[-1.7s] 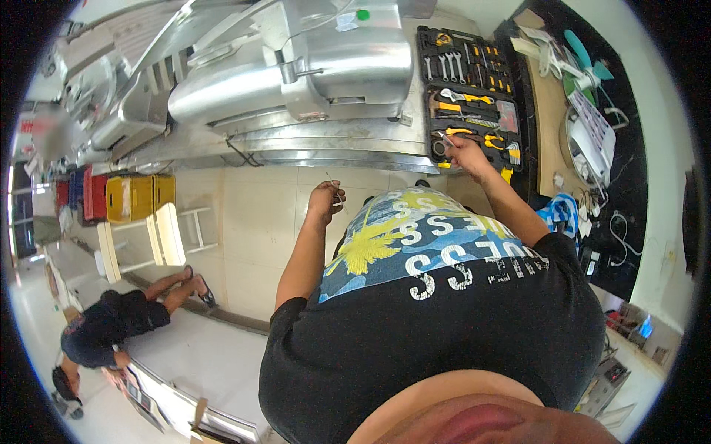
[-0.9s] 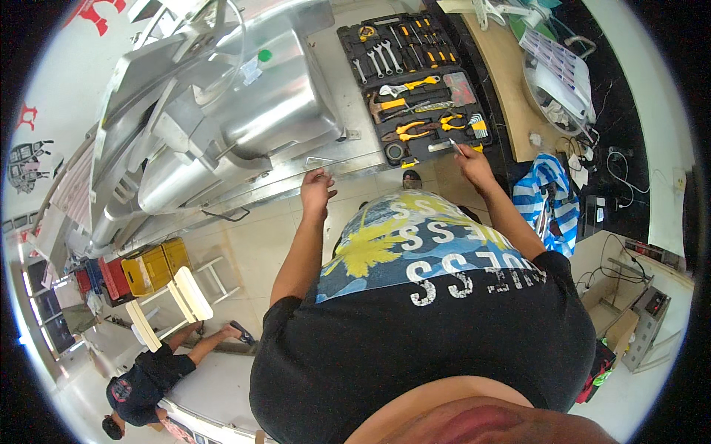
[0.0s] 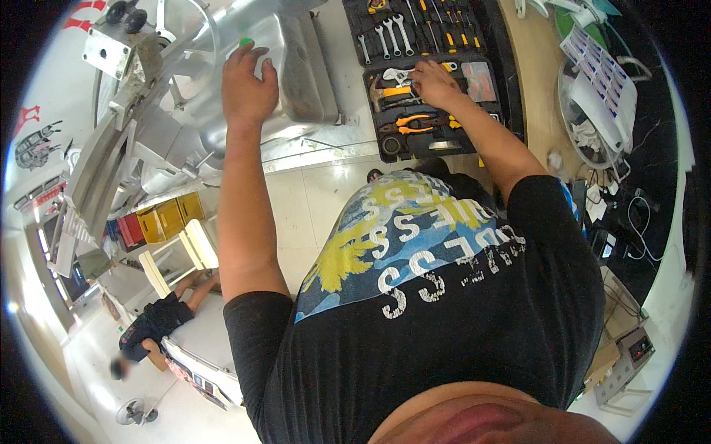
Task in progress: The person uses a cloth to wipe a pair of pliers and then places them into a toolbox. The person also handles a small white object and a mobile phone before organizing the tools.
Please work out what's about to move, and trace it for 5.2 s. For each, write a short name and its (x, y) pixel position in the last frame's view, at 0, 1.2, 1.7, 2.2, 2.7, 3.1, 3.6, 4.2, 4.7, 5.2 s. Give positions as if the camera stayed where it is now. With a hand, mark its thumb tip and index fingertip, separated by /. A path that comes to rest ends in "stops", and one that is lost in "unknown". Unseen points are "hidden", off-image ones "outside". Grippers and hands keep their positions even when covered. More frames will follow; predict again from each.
right hand: (418, 84)/(413, 77) (414, 88)/(422, 88) (408, 85)/(411, 85) (466, 114)/(470, 105) (429, 122)/(437, 121) (425, 135)/(429, 123) (425, 122)/(424, 116) (431, 119)/(432, 111) (463, 116)/(459, 109) (481, 123)/(476, 117)

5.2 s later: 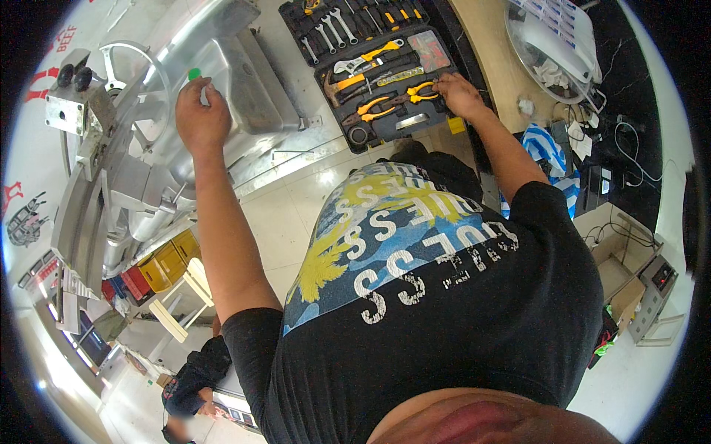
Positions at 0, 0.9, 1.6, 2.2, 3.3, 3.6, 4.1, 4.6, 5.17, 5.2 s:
right hand: (443, 92)/(437, 87) (447, 80)/(442, 70) (435, 79)/(439, 77) (440, 88)/(441, 85) (430, 87)/(436, 82) (442, 82)/(444, 81) (434, 87)/(438, 85) (443, 83)/(444, 81) (446, 100)/(445, 97) (447, 101)/(445, 98)

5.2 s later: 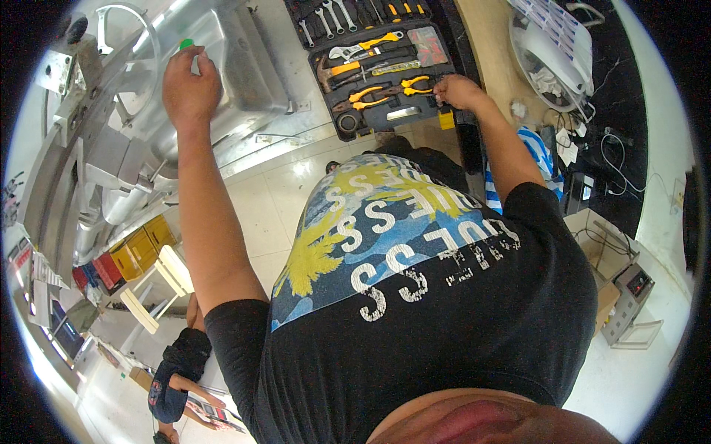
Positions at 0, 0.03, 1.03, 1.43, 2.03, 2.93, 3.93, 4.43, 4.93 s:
right hand: (438, 95)/(436, 93) (439, 97)/(436, 93) (437, 92)/(450, 78) (439, 96)/(441, 87) (432, 84)/(437, 84) (464, 61)/(464, 57) (444, 129)/(447, 114) (461, 141)/(463, 129) (469, 163)/(468, 155)

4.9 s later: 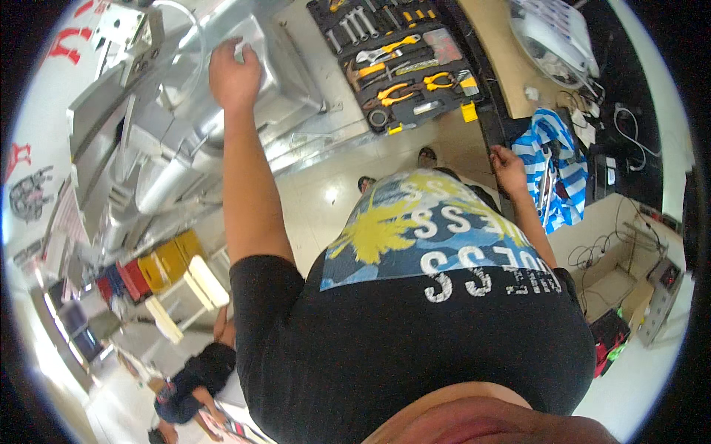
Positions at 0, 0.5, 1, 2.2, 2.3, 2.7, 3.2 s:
bunch of large silver wrenches: (547, 191) (547, 191) (547, 191) (546, 173) (546, 172) (546, 171) (552, 179)
left hand: (247, 47)/(240, 41) (332, 149)/(324, 135) (323, 135)/(323, 122) (351, 126)/(355, 114) (358, 132)/(362, 119) (380, 146)/(380, 132) (375, 138)/(367, 136)
right hand: (494, 156)/(493, 148) (499, 150)/(495, 143) (559, 188)/(560, 181) (541, 191)/(553, 187) (537, 188)/(552, 183) (539, 192)/(547, 178) (552, 199)/(559, 191)

